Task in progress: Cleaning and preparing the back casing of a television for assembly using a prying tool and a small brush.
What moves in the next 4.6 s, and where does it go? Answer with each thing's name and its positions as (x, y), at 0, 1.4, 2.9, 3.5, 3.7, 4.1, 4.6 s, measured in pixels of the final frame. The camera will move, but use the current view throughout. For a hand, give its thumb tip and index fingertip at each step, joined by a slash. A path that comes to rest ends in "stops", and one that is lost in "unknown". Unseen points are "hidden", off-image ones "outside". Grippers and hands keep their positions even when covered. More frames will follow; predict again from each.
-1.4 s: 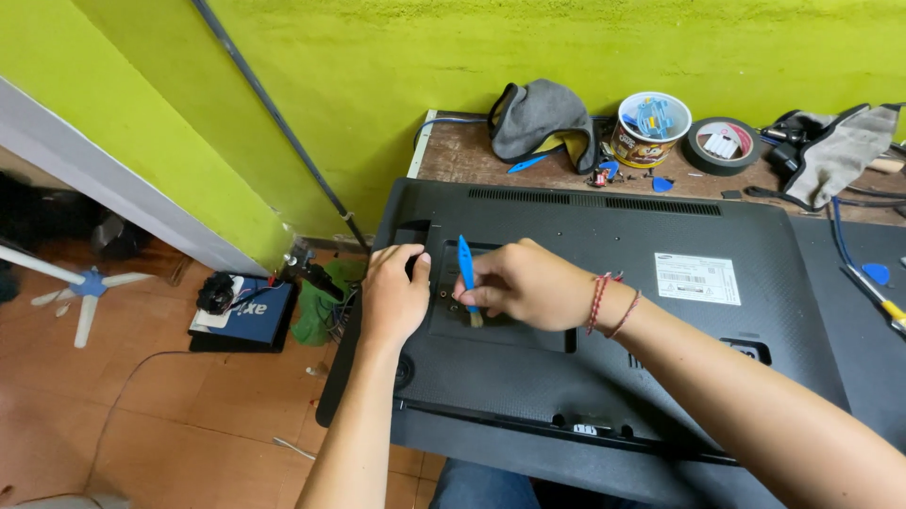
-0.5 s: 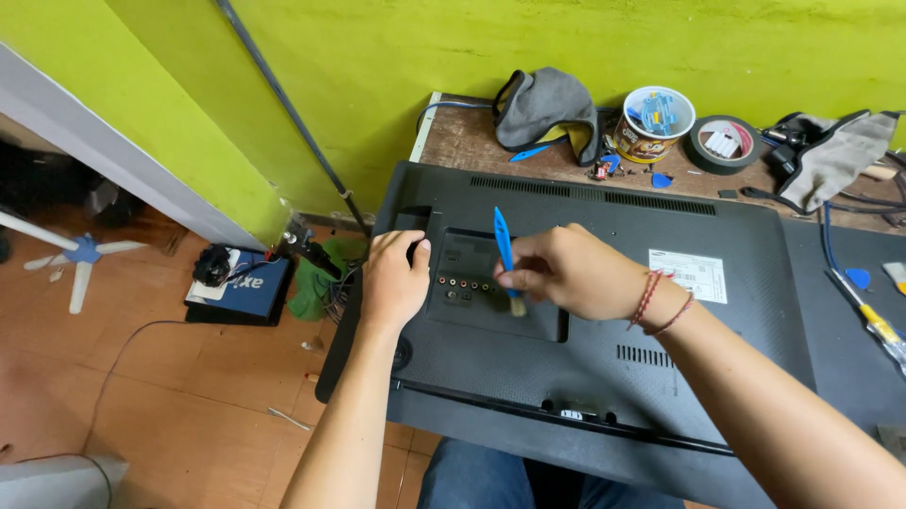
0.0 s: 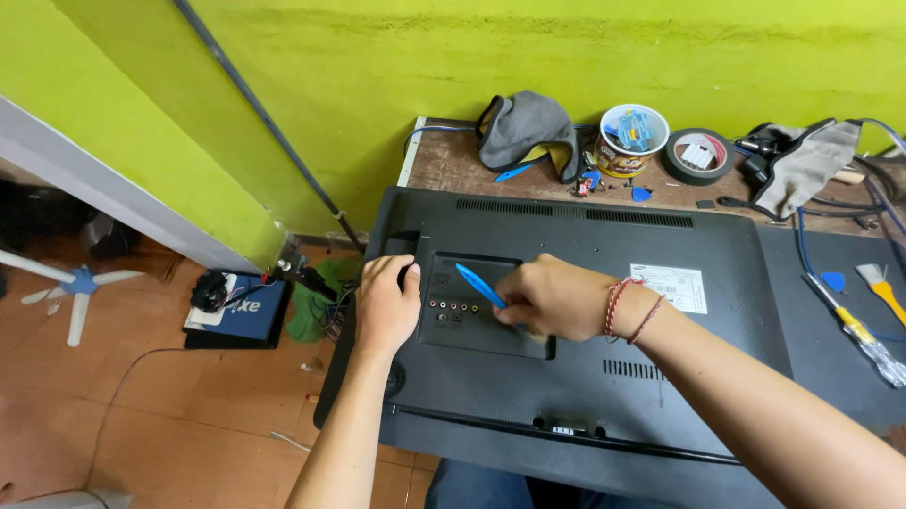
small blue-handled brush: (498, 300) (498, 306) (466, 297) (457, 284) (467, 306) (484, 265) (521, 313)
right hand: (497, 316)/(513, 320) (497, 312)/(496, 313) (459, 313)/(467, 316) (446, 307)/(454, 307) (472, 330)/(486, 329) (475, 287)/(485, 285) (524, 324)/(531, 318)

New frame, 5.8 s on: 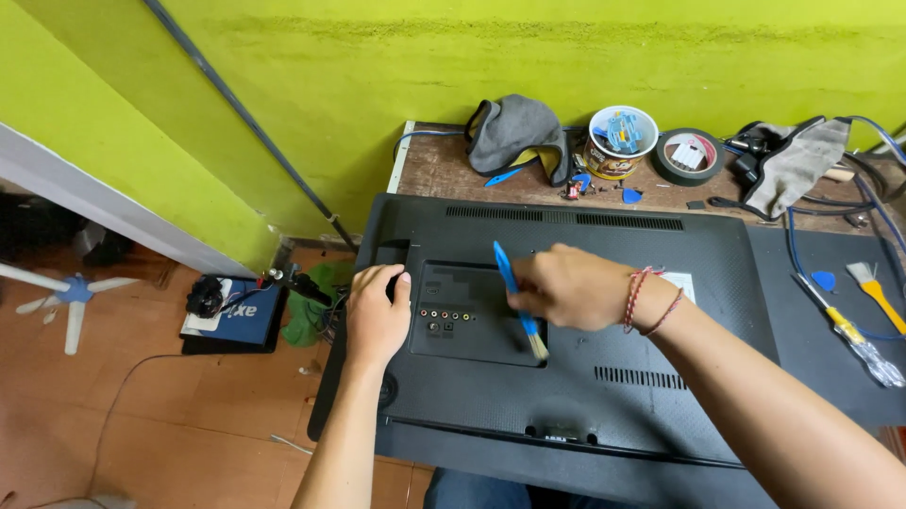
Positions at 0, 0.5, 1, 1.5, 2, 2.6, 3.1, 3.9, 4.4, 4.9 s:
small blue-handled brush: (517, 300) (525, 290) (518, 277) (464, 303) (487, 280) (497, 279) (485, 296) (475, 300) (484, 303) (511, 277)
right hand: (513, 301)/(532, 302) (519, 294)/(533, 298) (511, 282)/(525, 292) (458, 308)/(467, 317) (485, 286)/(495, 286) (499, 288)/(513, 295) (479, 299)/(491, 306) (467, 318)/(480, 312) (470, 319)/(486, 311) (501, 294)/(515, 286)

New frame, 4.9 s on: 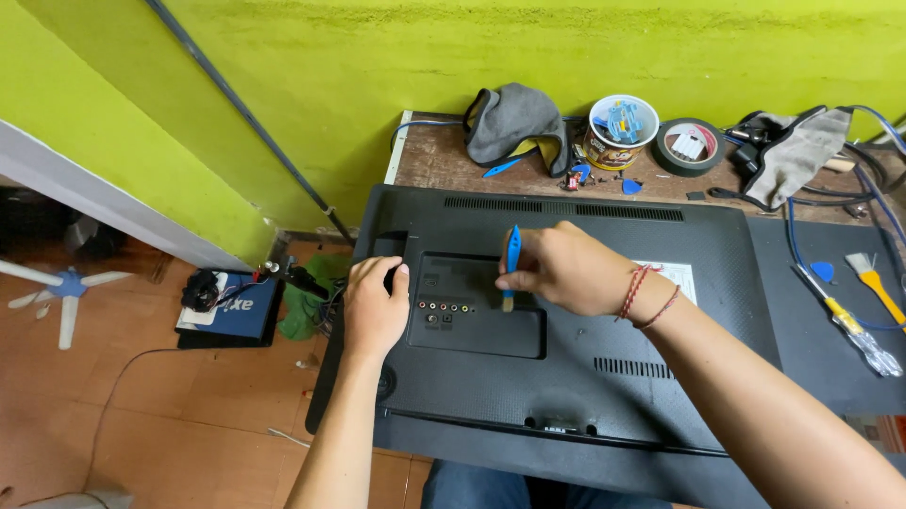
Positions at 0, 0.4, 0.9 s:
small blue-handled brush: (511, 267) (528, 311) (523, 303)
right hand: (501, 284)/(515, 276) (512, 321)/(531, 313) (516, 314)/(529, 311)

